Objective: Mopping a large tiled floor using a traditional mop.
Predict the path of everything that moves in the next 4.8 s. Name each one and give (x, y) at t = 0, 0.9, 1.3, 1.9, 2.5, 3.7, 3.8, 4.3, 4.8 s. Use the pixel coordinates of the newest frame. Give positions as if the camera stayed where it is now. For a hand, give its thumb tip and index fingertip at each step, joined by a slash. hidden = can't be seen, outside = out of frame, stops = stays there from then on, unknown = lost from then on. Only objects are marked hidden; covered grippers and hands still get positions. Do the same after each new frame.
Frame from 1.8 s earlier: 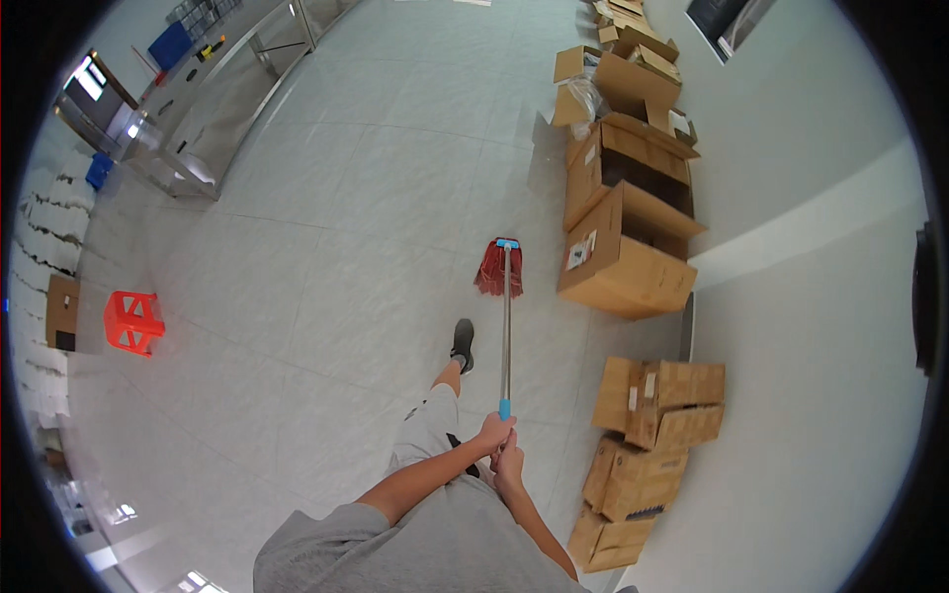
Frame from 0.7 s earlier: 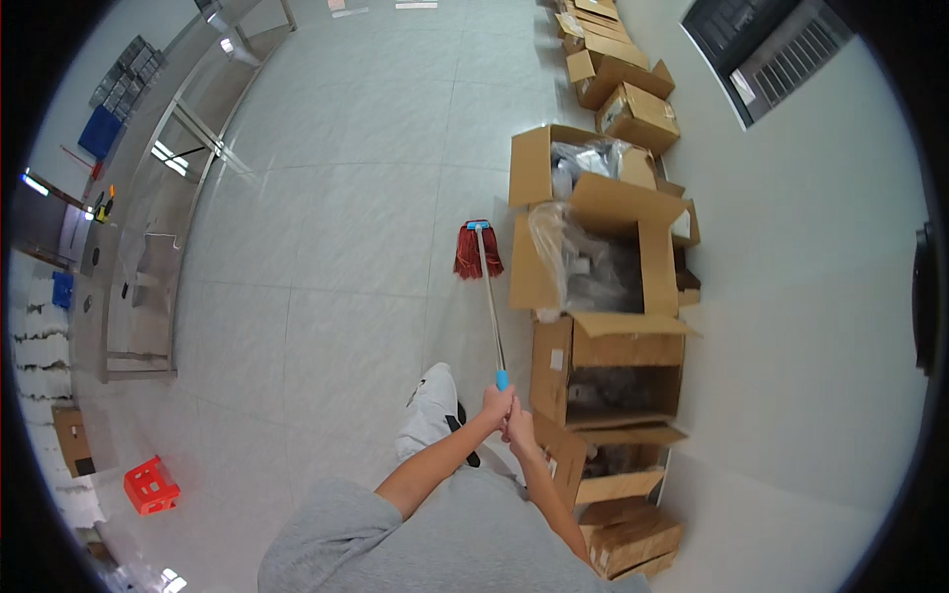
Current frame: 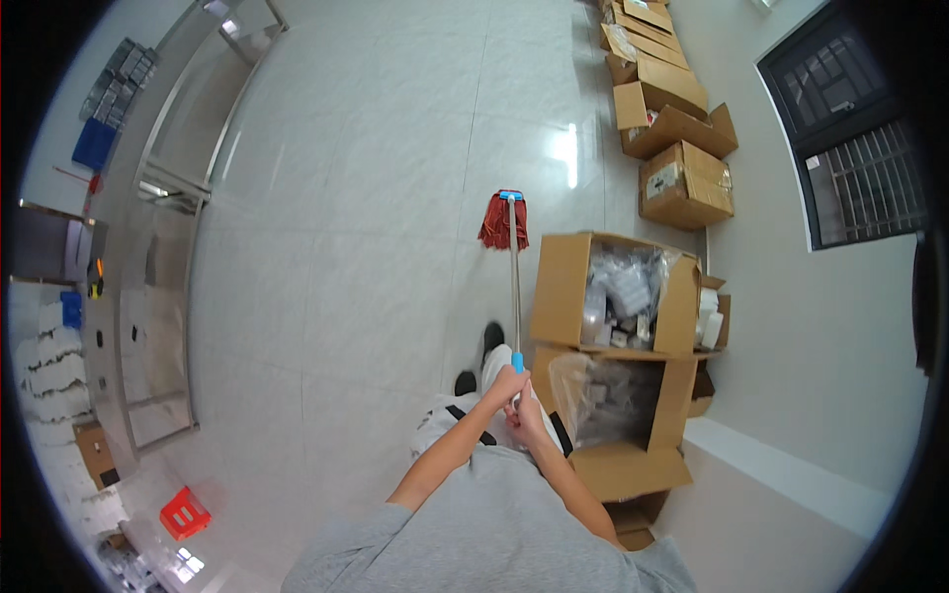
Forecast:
red string mop with metal handle: (516, 282) (551, 39) (561, 5) outside outside outside outside outside outside
left hand: (528, 369)/(520, 379) (569, 81)/(566, 87) (582, 31)/(578, 35) outside outside outside stops
right hand: (531, 377)/(516, 398) (572, 76)/(562, 80) (584, 30)/(574, 31) outside outside outside outside outside outside

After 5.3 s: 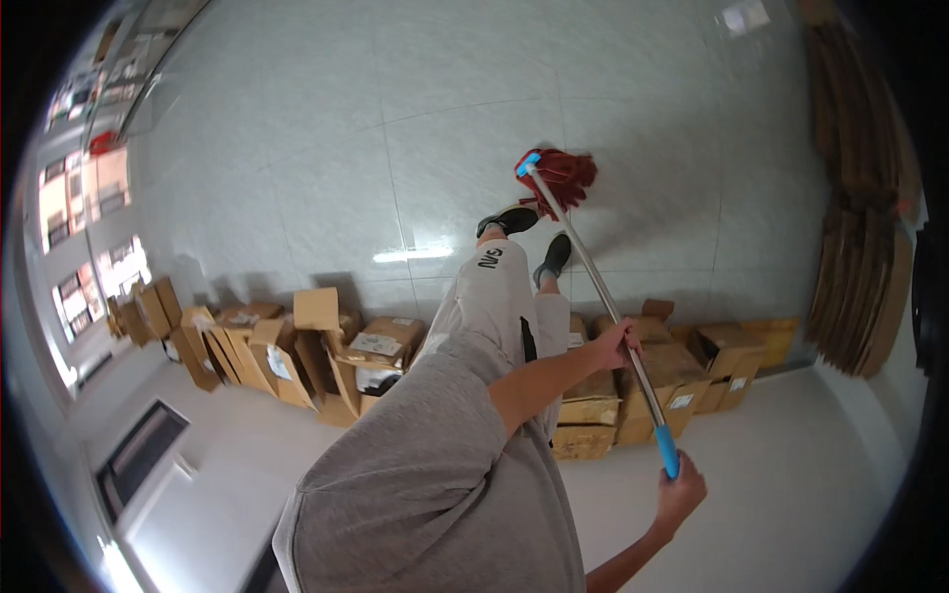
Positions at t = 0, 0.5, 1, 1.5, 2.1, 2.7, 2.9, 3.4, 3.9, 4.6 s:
red string mop with metal handle: (596, 282) (551, 277) (441, 392) (477, 378) (611, 48) outside outside hidden hidden hidden
left hand: (636, 320)/(626, 330) (605, 256)/(602, 274) (476, 342)/(482, 355) (546, 324)/(556, 324) (686, 143)/(637, 124) outside outside unknown
right hand: (670, 469)/(683, 452) (744, 356)/(739, 345) (531, 438)/(520, 435) (636, 506)/(635, 501) (732, 242)/(745, 210) outside outside unknown

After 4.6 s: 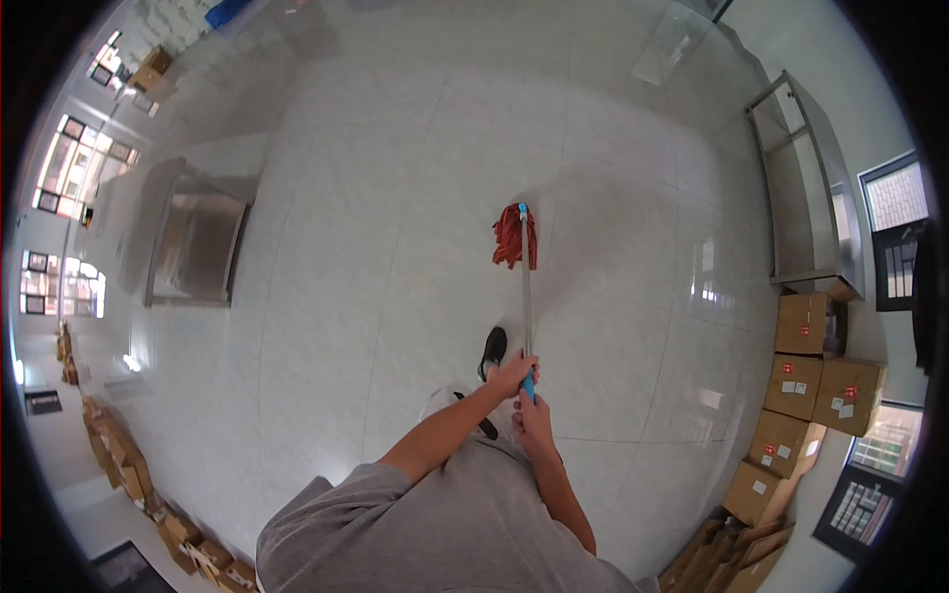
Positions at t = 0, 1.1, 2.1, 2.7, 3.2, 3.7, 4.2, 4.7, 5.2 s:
red string mop with metal handle: (526, 292) (573, 15) outside outside outside outside outside outside outside
left hand: (540, 354)/(534, 355) (586, 41)/(583, 43) outside outside outside outside outside outside outside
right hand: (523, 389)/(522, 394) (582, 29)/(580, 35) outside outside outside outside outside outside outside

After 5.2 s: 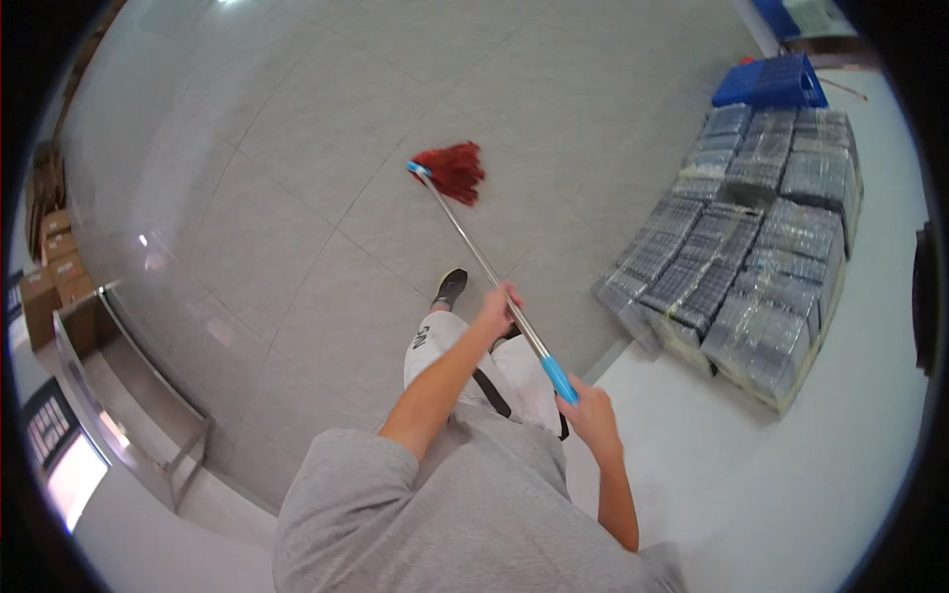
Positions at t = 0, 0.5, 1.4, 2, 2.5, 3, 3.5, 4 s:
red string mop with metal handle: (477, 256) (414, 157) (606, 291) (432, 57) outside outside hidden hidden
left hand: (509, 283)/(513, 289) (417, 264)/(422, 260) (612, 316)/(610, 324) (490, 87)/(491, 94) outside outside outside unknown
right hand: (562, 401)/(568, 381) (476, 222)/(472, 234) (673, 410)/(677, 406) (533, 115)/(546, 118) outside outside unknown

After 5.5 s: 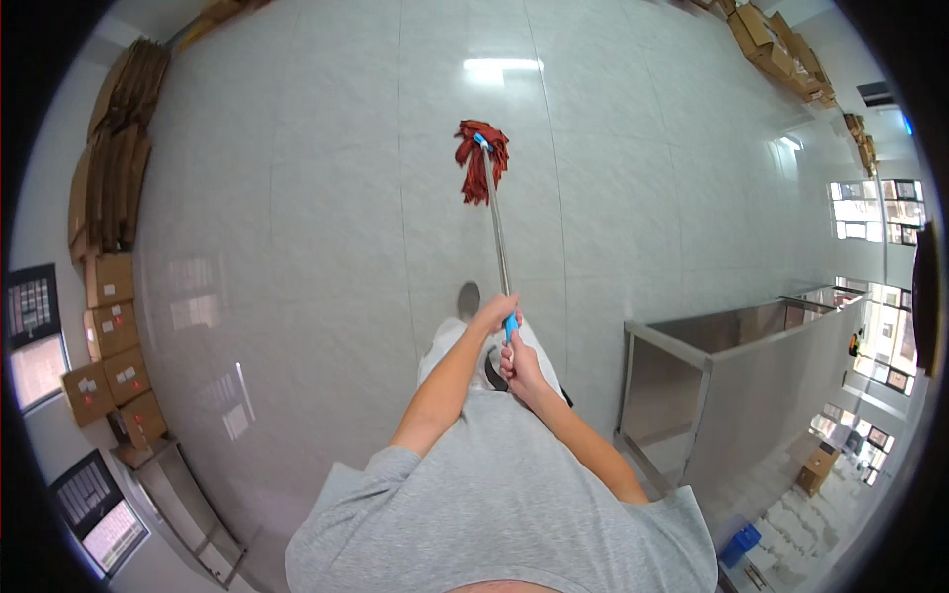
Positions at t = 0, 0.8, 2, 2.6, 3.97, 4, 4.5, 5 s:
red string mop with metal handle: (495, 228) (534, 8) outside outside outside outside outside (799, 6)
left hand: (519, 295)/(518, 306) (538, 58)/(535, 61) outside (296, 3)/outside outside outside outside (782, 4)/(779, 8)
right hand: (515, 334)/(505, 346) (536, 37)/(529, 39) outside unknown

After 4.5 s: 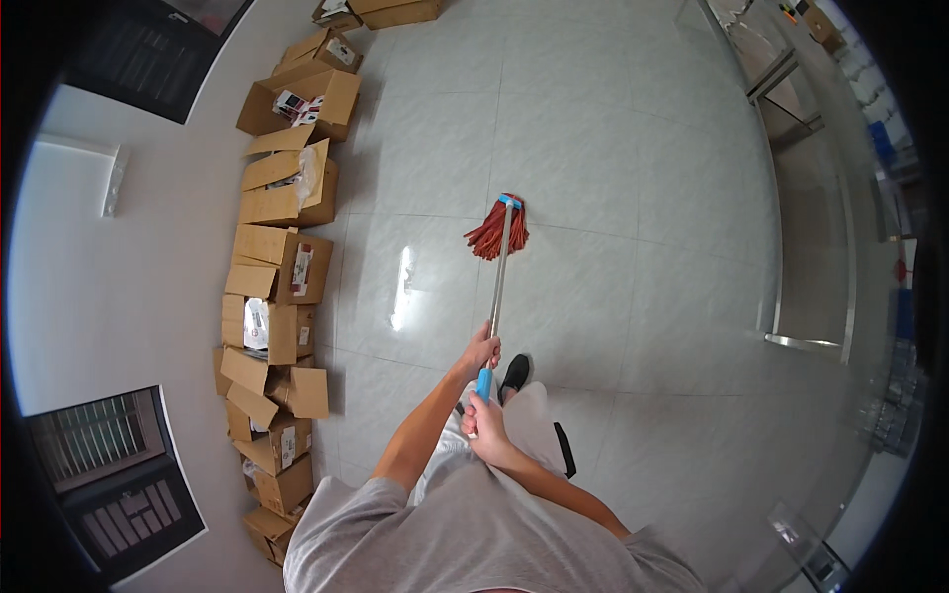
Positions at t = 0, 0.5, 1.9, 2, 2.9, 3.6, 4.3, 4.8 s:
red string mop with metal handle: (498, 288) (506, 104) outside outside outside outside outside outside
left hand: (499, 344)/(491, 323) (523, 152)/(517, 149) outside outside outside outside outside outside
right hand: (472, 394)/(474, 400) (504, 155)/(504, 165) outside outside outside outside outside outside

